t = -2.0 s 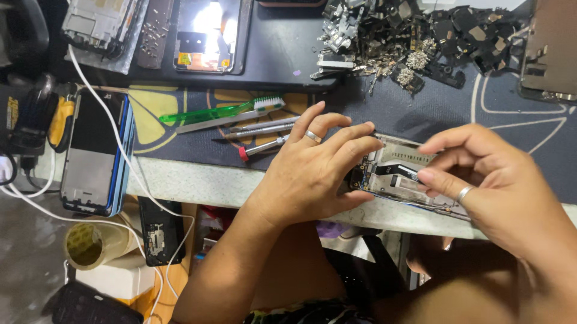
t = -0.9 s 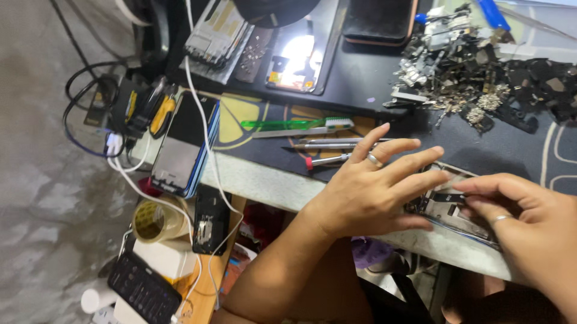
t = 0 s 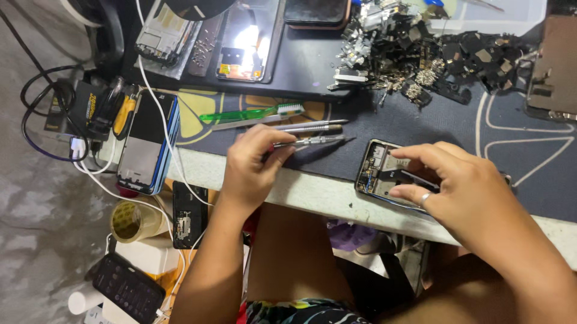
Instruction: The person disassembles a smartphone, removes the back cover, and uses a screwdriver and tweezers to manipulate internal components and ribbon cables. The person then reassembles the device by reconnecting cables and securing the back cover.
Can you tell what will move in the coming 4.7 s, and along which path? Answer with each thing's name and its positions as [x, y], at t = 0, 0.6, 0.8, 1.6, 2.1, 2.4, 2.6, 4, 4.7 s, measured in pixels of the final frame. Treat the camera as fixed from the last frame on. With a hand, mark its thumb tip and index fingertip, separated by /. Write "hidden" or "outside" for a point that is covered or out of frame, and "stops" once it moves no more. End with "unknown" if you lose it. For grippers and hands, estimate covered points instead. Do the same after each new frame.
red-capped precision screwdriver: [311, 141] [331, 146] [343, 144] [369, 152] [371, 153] [373, 155] [374, 155] [382, 152] [378, 144]
opened smartphone chassis with cables: [428, 182] [430, 179] [433, 174] [441, 174] stops
left hand: [293, 147]/[288, 140] [335, 144]/[314, 128] [347, 153]/[333, 129] [379, 158]/[373, 145] [379, 160]/[376, 145] [379, 161]/[380, 145] [379, 161]/[383, 145] [383, 161]/[394, 148] [386, 158]/[391, 135]
right hand: [388, 191]/[393, 149] [400, 173]/[398, 148] [402, 167]/[401, 142] [404, 172]/[402, 142] [400, 171]/[400, 143] [401, 169]/[401, 138] [405, 170]/[402, 137] [400, 170]/[402, 140] [406, 173]/[401, 142]

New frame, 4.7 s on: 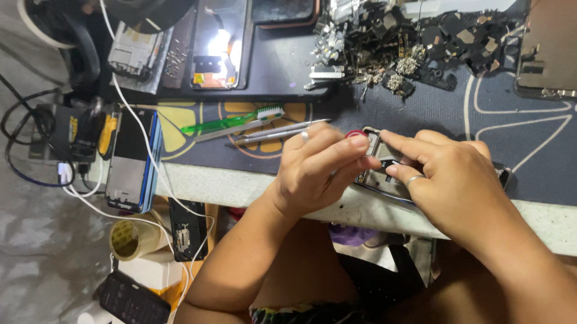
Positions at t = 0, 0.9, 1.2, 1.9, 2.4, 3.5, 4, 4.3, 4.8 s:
red-capped precision screwdriver: [359, 144] [371, 140] [367, 140] [360, 141] [364, 139] [359, 145] [352, 144] [355, 141] [345, 147]
left hand: [368, 158]/[367, 134] [370, 159]/[372, 135] [379, 160]/[365, 138] [376, 160]/[365, 133] [374, 155]/[367, 133] [373, 162]/[357, 139] [367, 158]/[349, 135] [356, 154]/[344, 132] [356, 158]/[320, 133]
right hand: [393, 170]/[386, 138] [391, 169]/[384, 135] [389, 167]/[386, 133] [395, 163]/[386, 131] [390, 151]/[385, 127] [391, 152]/[382, 136] [394, 155]/[389, 130] [390, 159]/[383, 135] [376, 169]/[376, 150]

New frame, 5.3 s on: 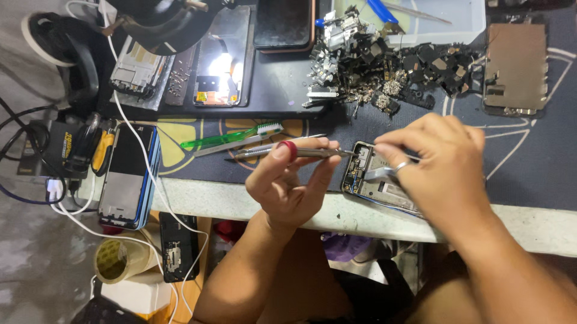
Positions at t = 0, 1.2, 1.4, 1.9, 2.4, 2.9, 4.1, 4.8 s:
red-capped precision screwdriver: [319, 153] [332, 159] [349, 160] [358, 162] [361, 162] [372, 154] [379, 159] [370, 159]
opened smartphone chassis with cables: [408, 184] [404, 186] [414, 184] [419, 183] stops
left hand: [332, 161]/[284, 152] [344, 165]/[319, 151] [356, 170]/[344, 156] [360, 171]/[357, 157] [363, 171]/[362, 157] [368, 167]/[375, 149] [372, 167]/[375, 149] [373, 167]/[371, 149]
right hand: [380, 153]/[383, 147] [387, 152]/[392, 144] [379, 176]/[384, 158] [379, 183]/[382, 162] [377, 182]/[375, 161] [379, 178]/[376, 161] [379, 178]/[370, 162] [378, 181]/[367, 157]

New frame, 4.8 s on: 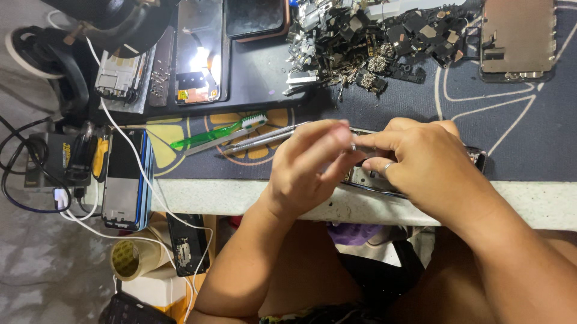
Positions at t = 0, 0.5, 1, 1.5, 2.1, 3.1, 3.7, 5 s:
red-capped precision screwdriver: [349, 144] [334, 138] [341, 141] [337, 137] [292, 156] [304, 157] [292, 182] [297, 184]
opened smartphone chassis with cables: [410, 164] [410, 164] [411, 165] [411, 164] [407, 167] [399, 175] [403, 175] [408, 176]
left hand: [358, 151]/[345, 134] [345, 149]/[314, 122] [358, 149]/[339, 134] [352, 150]/[326, 123] [311, 168]/[255, 142] [322, 168]/[272, 143] [315, 183]/[256, 185] [318, 181]/[265, 189]
right hand: [368, 165]/[356, 141] [368, 164]/[360, 142] [369, 163]/[358, 142] [368, 162]/[359, 140] [375, 158]/[366, 135] [373, 159]/[377, 133] [358, 203]/[350, 148] [358, 203]/[368, 130]

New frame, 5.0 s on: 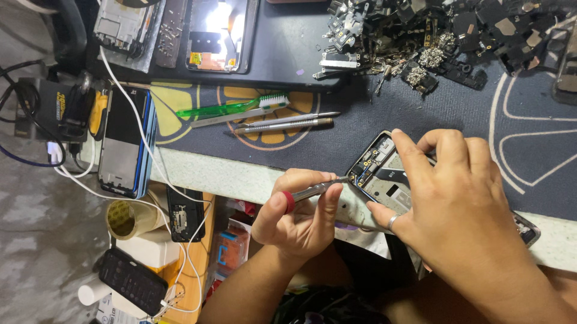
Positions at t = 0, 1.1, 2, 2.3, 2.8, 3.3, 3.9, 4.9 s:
opened smartphone chassis with cables: [438, 195] [439, 193] [440, 193] [440, 193] [438, 191] [438, 191] [432, 180] [434, 185]
left hand: [337, 185]/[282, 196] [337, 185]/[285, 190] [336, 185]/[287, 193] [336, 183]/[287, 193] [340, 190]/[284, 202] [343, 191]/[291, 205] [343, 187]/[293, 203] [339, 189]/[284, 205]
right hand: [374, 211]/[402, 134] [377, 210]/[401, 135] [376, 211]/[400, 135] [376, 212]/[400, 134] [377, 210]/[401, 133] [376, 209]/[400, 133] [379, 203]/[396, 130] [422, 228]/[427, 209]

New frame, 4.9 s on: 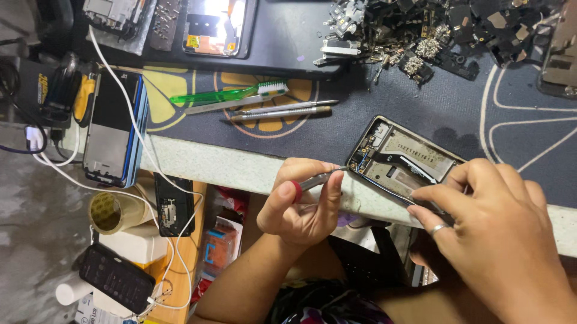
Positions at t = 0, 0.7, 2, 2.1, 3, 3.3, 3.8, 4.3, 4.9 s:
red-capped precision screwdriver: [317, 180] [318, 181] [321, 181] [321, 181] [319, 182] [321, 181] [325, 185] [327, 179] [312, 166]
left hand: [339, 173]/[288, 185] [340, 174]/[292, 186] [341, 172]/[292, 188] [341, 172]/[293, 188] [340, 172]/[290, 186] [340, 173]/[292, 187] [345, 179]/[295, 193] [348, 175]/[298, 184] [330, 168]/[268, 157]
right hand: [416, 214]/[421, 196] [416, 215]/[424, 209] [431, 221]/[441, 214] [429, 218]/[438, 212] [416, 169]/[421, 177] [435, 158]/[430, 163] [445, 146]/[440, 151] [440, 148]/[430, 152] [445, 150]/[439, 148]

